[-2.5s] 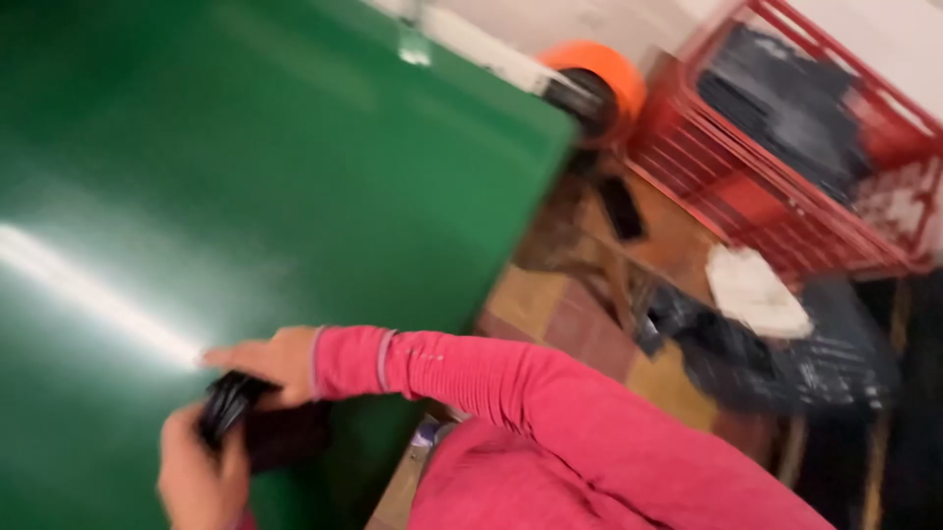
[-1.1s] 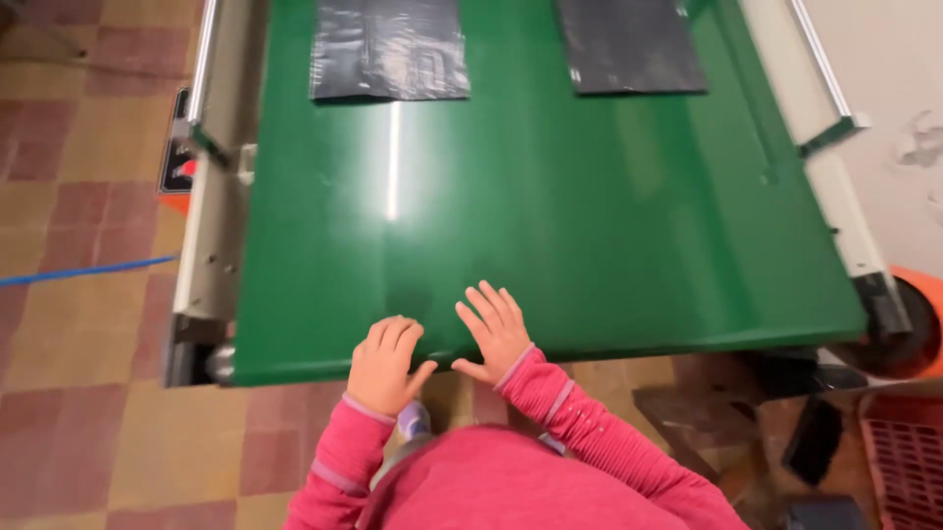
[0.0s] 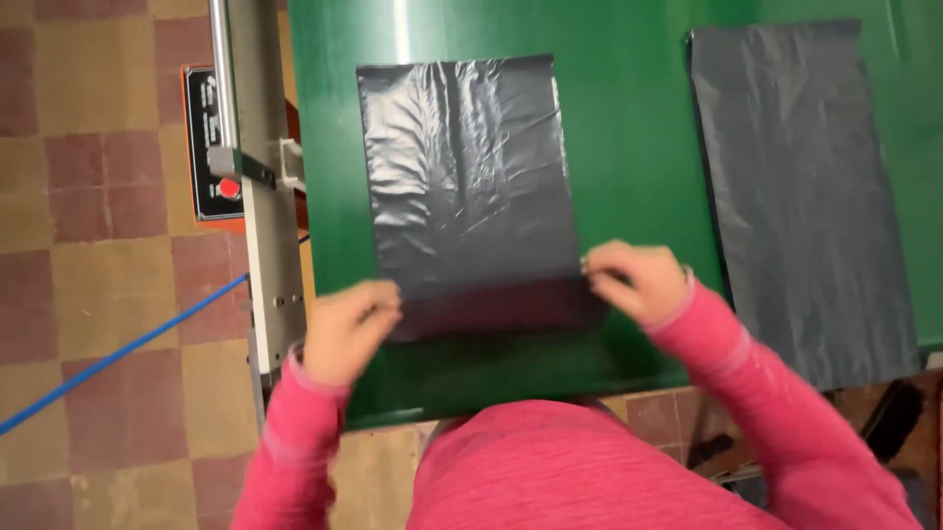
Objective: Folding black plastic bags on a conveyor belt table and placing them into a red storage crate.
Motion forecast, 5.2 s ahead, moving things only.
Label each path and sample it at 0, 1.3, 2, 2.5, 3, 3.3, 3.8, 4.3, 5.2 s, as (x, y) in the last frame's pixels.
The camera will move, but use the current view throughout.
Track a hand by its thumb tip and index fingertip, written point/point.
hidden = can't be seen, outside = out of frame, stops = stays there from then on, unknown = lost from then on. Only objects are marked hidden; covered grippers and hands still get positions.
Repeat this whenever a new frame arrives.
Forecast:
black plastic bag: (471, 199) (468, 207) (491, 284) (513, 254) (506, 257) stops
black plastic bag: (803, 199) (803, 199) (803, 199) (803, 199) (766, 202) (772, 190) (727, 190) (736, 213) (742, 240)
left hand: (394, 313)/(393, 299) (405, 257)/(378, 215) (458, 288)/(463, 302) (495, 244)/(458, 238) (756, 375)/(777, 364) (765, 217)/(757, 217) (741, 132)/(721, 106) (672, 201)/(655, 188) (752, 192)/(737, 223)
right hand: (594, 281)/(589, 267) (535, 233)/(529, 226) (502, 341)/(484, 319) (591, 326)/(585, 295) (872, 377)/(880, 336) (929, 219)/(929, 207) (795, 102)/(801, 87) (834, 245)/(836, 238) (737, 302)/(725, 306)

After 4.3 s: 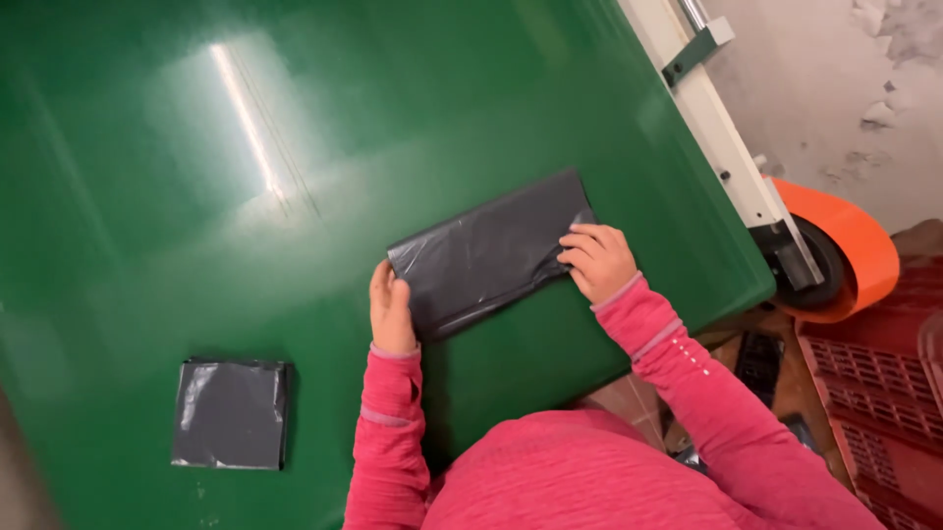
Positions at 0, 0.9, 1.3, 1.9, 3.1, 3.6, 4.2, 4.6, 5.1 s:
black plastic bag: (231, 414) (231, 414) (231, 414) (251, 407) (780, 471) (767, 461) hidden hidden hidden
black plastic bag: (491, 250) (534, 259) (562, 243) (285, 365) (790, 476) (776, 463) (786, 450) stops
left hand: (390, 282)/(395, 260) (486, 230)/(496, 259) (524, 226)/(507, 223) (218, 387)/(193, 390) (736, 496)/(752, 474) (732, 466)/(726, 448) (693, 465)/(695, 453) (392, 525)/(374, 512) outside
right hand: (572, 262)/(565, 258) (559, 316)/(556, 321) (583, 254)/(563, 246) (311, 385)/(303, 351) (798, 505)/(824, 490) (758, 489)/(788, 478) (799, 471)/(849, 466) (418, 473)/(412, 452) (358, 494)/(329, 454)

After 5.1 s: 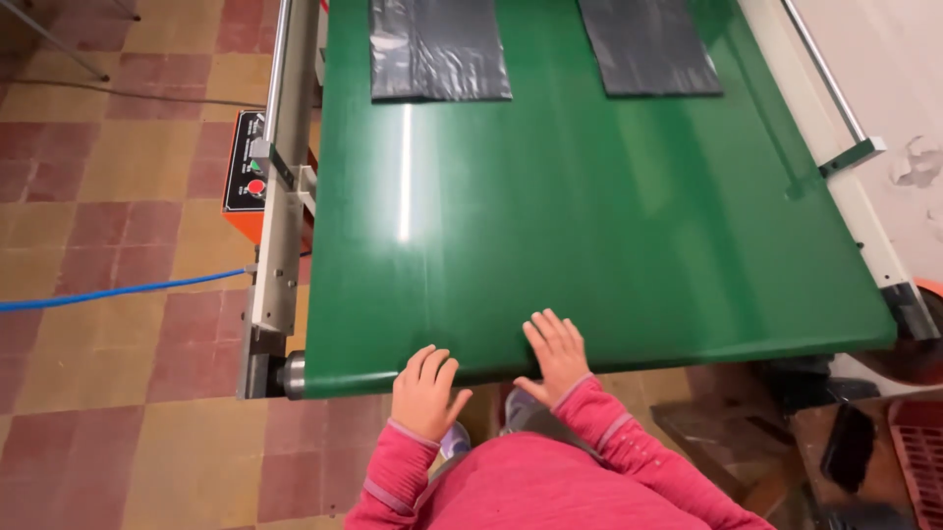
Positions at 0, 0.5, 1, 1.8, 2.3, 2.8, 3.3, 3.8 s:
black plastic bag: (438, 44) (438, 44) (453, 208) (446, 184) (446, 212) (471, 240) (494, 240) (489, 237)
black plastic bag: (648, 41) (648, 41) (648, 41) (648, 41) (648, 41) (648, 41) (648, 41) (737, 210)
left hand: (466, 390)/(453, 359) (439, 384)/(427, 330) (395, 394)/(401, 372) (409, 174)/(405, 177) (375, 234)/(351, 210) (445, 298)/(445, 296) (463, 232)/(438, 225) (696, 369)/(704, 360)
right hand: (517, 380)/(527, 323) (509, 374)/(518, 304) (541, 374)/(527, 364) (478, 143)/(478, 135) (508, 247)/(500, 238) (456, 316)/(443, 294) (524, 289)/(518, 282) (756, 388)/(765, 340)

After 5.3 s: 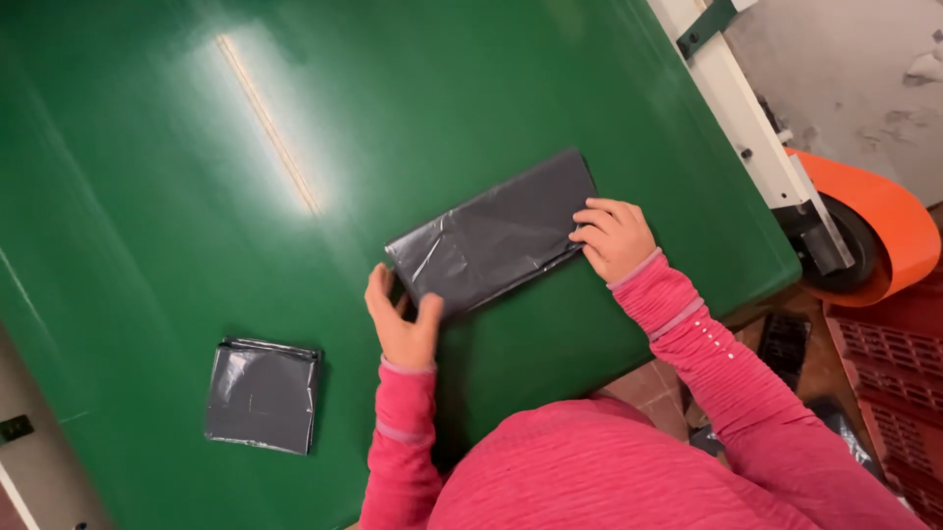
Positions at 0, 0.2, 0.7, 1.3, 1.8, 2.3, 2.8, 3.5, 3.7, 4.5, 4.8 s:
black plastic bag: (264, 395) (264, 395) (264, 395) (264, 395) (284, 380) (307, 402) (751, 503) (800, 442) (792, 434) hidden hidden
black plastic bag: (494, 236) (501, 228) (530, 254) (576, 214) (344, 311) (364, 312) (731, 475) (767, 428) (764, 420) hidden hidden
left hand: (416, 294)/(382, 266) (459, 309)/(447, 293) (474, 229)/(493, 259) (500, 287)/(481, 285) (264, 350)/(238, 353) (309, 389)/(292, 377) outside (827, 464)/(862, 441) (824, 462)/(858, 439) outside/(370, 529) outside
right hand: (588, 243)/(578, 237) (532, 291)/(508, 265) (566, 284)/(557, 273) (549, 269)/(543, 237) (317, 381)/(322, 347) (336, 393)/(309, 351) (788, 517)/(818, 500) (797, 463)/(816, 468) (793, 457)/(810, 463) (444, 482)/(438, 481) (366, 461)/(353, 452)

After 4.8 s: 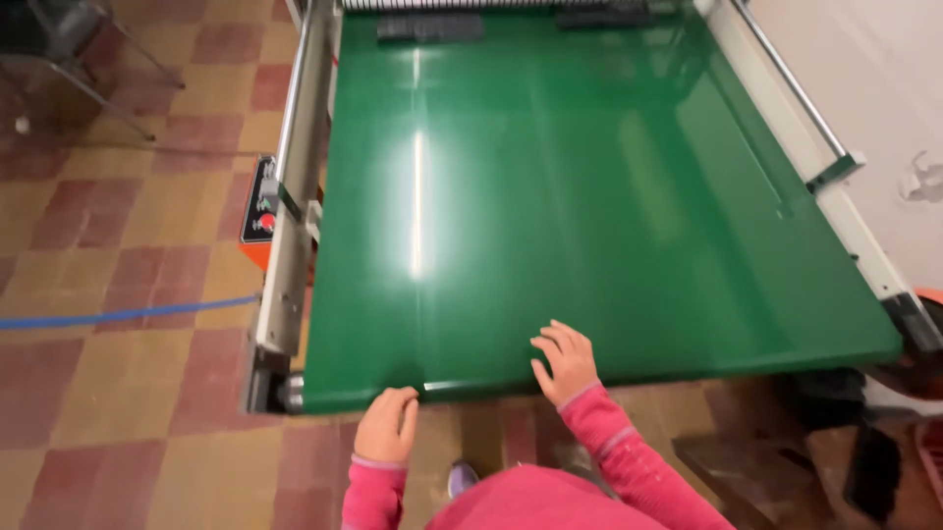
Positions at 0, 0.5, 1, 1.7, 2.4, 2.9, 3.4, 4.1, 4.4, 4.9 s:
black plastic bag: (430, 28) (430, 28) (430, 28) (421, 214) (442, 199) (426, 234) (460, 286) (475, 279) stops
black plastic bag: (604, 16) (604, 16) (604, 16) (604, 16) (604, 16) (604, 16) (604, 16) (604, 16) (852, 120) (701, 200)
left hand: (411, 398)/(411, 390) (451, 389)/(445, 369) (435, 418)/(424, 370) (377, 329)/(374, 318) (407, 227)/(398, 226) (376, 286)/(352, 264) (438, 321)/(440, 328) (621, 383)/(646, 330) (670, 374)/(691, 363) (594, 187)/(579, 182)
right hand: (536, 361)/(537, 342) (512, 399)/(510, 345) (502, 413)/(496, 359) (534, 306)/(529, 297) (474, 195)/(473, 187) (498, 294)/(491, 284) (461, 366)/(443, 352) (680, 390)/(701, 328) (798, 379)/(786, 350) (698, 172)/(699, 165)

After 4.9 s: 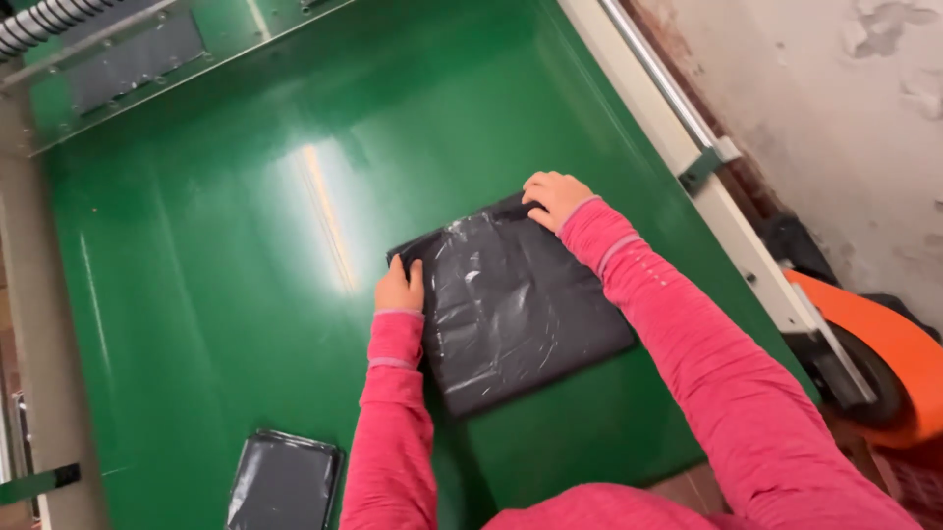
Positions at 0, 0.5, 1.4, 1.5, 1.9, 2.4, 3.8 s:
black plastic bag: (284, 483) (284, 483) (284, 483) (284, 483) (284, 483) (264, 497) outside
black plastic bag: (513, 302) (501, 333) (547, 352) (549, 347) (575, 332) (374, 430) outside
left hand: (418, 260)/(401, 255) (391, 318)/(450, 297) (532, 419)/(522, 413) (522, 341)/(525, 357) (542, 314)/(519, 305) (275, 503)/(255, 495) outside
right hand: (527, 213)/(526, 201) (542, 282)/(537, 274) (536, 434)/(514, 412) (563, 414)/(544, 395) (598, 352)/(587, 338) (377, 458)/(370, 426) outside

